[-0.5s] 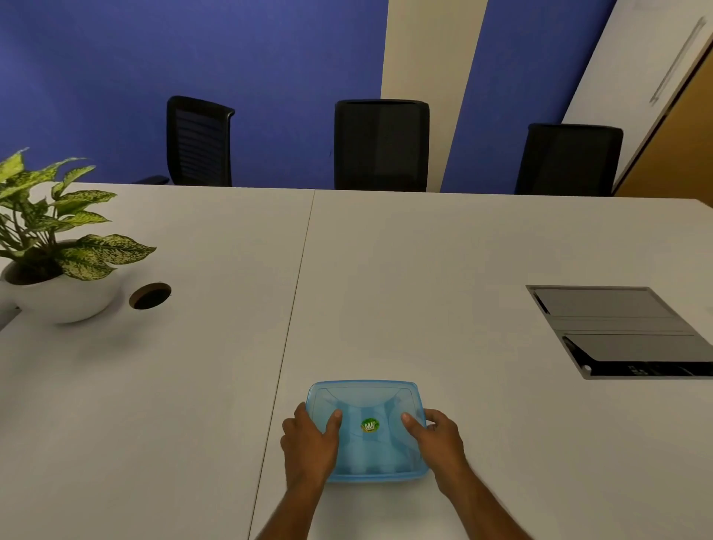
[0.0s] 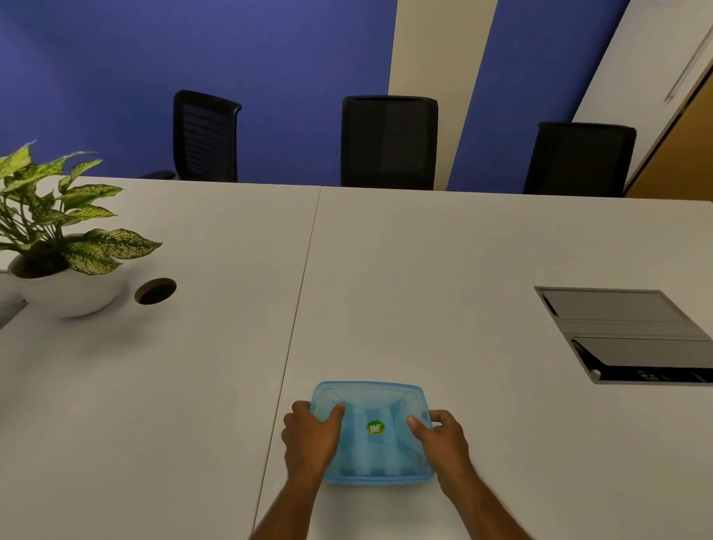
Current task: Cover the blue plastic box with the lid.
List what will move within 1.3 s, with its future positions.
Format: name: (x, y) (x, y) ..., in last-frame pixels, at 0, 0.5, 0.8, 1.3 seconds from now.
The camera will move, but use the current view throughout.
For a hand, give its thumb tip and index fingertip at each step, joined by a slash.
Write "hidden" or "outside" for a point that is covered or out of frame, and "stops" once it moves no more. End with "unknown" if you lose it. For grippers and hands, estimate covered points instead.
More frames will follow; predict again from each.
left hand: (340, 404)/(312, 409) (315, 379)/(314, 417) (313, 379)/(317, 416) (318, 395)/(308, 426)

